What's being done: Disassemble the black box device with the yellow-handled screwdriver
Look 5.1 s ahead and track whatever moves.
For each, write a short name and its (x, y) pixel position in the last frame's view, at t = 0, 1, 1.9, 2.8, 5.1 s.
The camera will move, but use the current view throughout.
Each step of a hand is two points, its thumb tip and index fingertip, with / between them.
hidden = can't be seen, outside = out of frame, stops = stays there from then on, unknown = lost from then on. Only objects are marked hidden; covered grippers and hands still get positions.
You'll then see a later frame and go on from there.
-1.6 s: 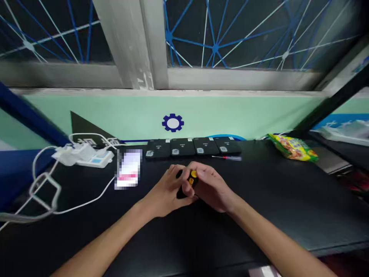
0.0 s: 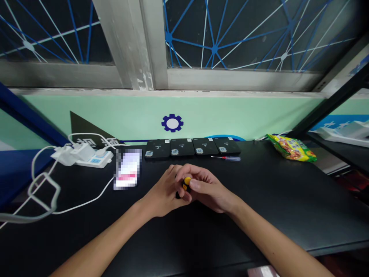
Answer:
black and yellow screwdriver: (186, 184) (188, 181) (201, 162) (194, 153) (222, 174)
black box device: (182, 191) (183, 190) (191, 187) (191, 202) (188, 193)
left hand: (193, 196)/(189, 186) (193, 196)/(191, 182) (193, 196)/(188, 170) (192, 193)/(195, 182) (195, 194)/(198, 182)
right hand: (189, 183)/(179, 183) (183, 191)/(183, 183) (207, 151)/(204, 153) (197, 159)/(198, 156) unknown

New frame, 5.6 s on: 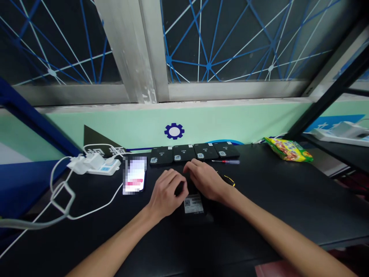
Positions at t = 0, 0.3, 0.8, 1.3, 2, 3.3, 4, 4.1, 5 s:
black box device: (194, 205) (194, 205) (194, 206) (194, 202) (189, 189) (190, 189) (192, 187) stops
left hand: (184, 183)/(187, 185) (204, 220)/(211, 191) (179, 172)/(184, 171) (185, 177)/(187, 179) (184, 173)/(183, 173) (185, 173)/(185, 178) (196, 205)/(196, 170) (196, 206)/(196, 171) (197, 203)/(188, 162)
right hand: (192, 171)/(185, 174) (174, 192)/(168, 188) (186, 188)/(185, 184) (191, 227)/(182, 184) (199, 181)/(194, 167) (197, 176)/(197, 171) (199, 171)/(198, 167) (199, 172)/(198, 167) (194, 179)/(193, 169)

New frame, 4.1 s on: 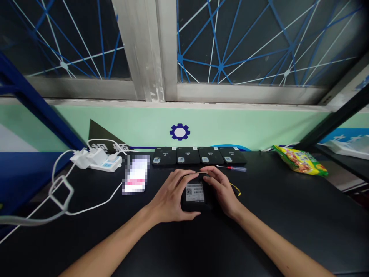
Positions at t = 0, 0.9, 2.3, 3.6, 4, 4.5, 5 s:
black box device: (195, 192) (196, 190) (194, 185) (191, 191) (191, 190) (191, 197) (191, 205)
left hand: (198, 213)/(201, 176) (199, 210)/(193, 166) (179, 175)/(190, 166) (189, 184)/(188, 168) (186, 181)/(188, 169) (184, 177)/(185, 173) (181, 176)/(187, 177)
right hand: (204, 177)/(203, 172) (198, 184)/(197, 173) (201, 190)/(197, 181) (202, 183)/(196, 172) (201, 183)/(197, 173) (199, 184)/(197, 175) (200, 185)/(196, 179)

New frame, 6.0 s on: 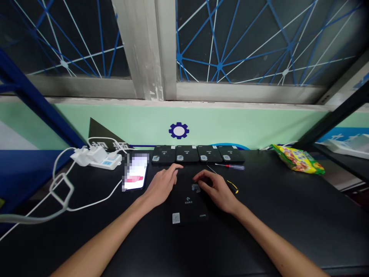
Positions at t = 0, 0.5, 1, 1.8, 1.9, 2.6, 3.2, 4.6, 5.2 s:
right hand: (199, 182)/(195, 182) (200, 181)/(194, 182) (199, 181)/(194, 183) (199, 180)/(195, 182) (199, 180)/(195, 182) (199, 180)/(195, 182) (195, 188)/(192, 183) (209, 174)/(205, 173) (218, 176)/(212, 171)

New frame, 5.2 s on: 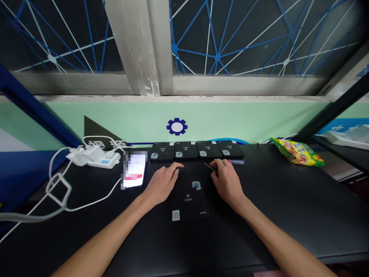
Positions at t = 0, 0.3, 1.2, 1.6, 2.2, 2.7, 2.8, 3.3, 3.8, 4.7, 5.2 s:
black and yellow screwdriver: (219, 175) (217, 173) (201, 177) (203, 172) (204, 170) (204, 170) (205, 170) (204, 171) (206, 175) (212, 165) (211, 165)
black box device: (189, 199) (189, 199) (189, 199) (189, 199) (190, 201) (189, 195) (190, 194) (191, 192) (187, 193) (201, 188) (201, 189)
left hand: (178, 170)/(183, 168) (179, 170)/(183, 168) (184, 172)/(185, 180) (187, 175)/(188, 171) (200, 229)/(205, 183) (197, 216)/(203, 178) (197, 214)/(203, 176) (196, 212)/(196, 168) (193, 214)/(187, 165) (194, 211)/(192, 164) (192, 210)/(196, 165)
right hand: (217, 172)/(211, 167) (213, 170)/(209, 169) (198, 176)/(189, 175) (200, 170)/(203, 178) (201, 169)/(205, 181) (201, 169)/(206, 181) (201, 169)/(206, 181) (202, 169)/(208, 182) (204, 165)/(203, 179) (212, 160)/(214, 173) (210, 161)/(214, 174)

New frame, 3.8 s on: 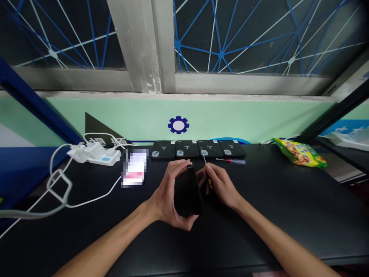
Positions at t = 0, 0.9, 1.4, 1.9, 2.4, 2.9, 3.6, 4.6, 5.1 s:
black and yellow screwdriver: (208, 174) (214, 164) (213, 164) (211, 166) (210, 166) stops
black box device: (189, 192) (202, 187) stops
left hand: (194, 213)/(189, 164) (195, 210)/(194, 163) (192, 209)/(198, 164) (191, 209)/(199, 166) stops
right hand: (206, 164)/(204, 178) (214, 159)/(215, 172) (212, 160)/(215, 173) (209, 162)/(215, 175) (208, 164)/(214, 176) stops

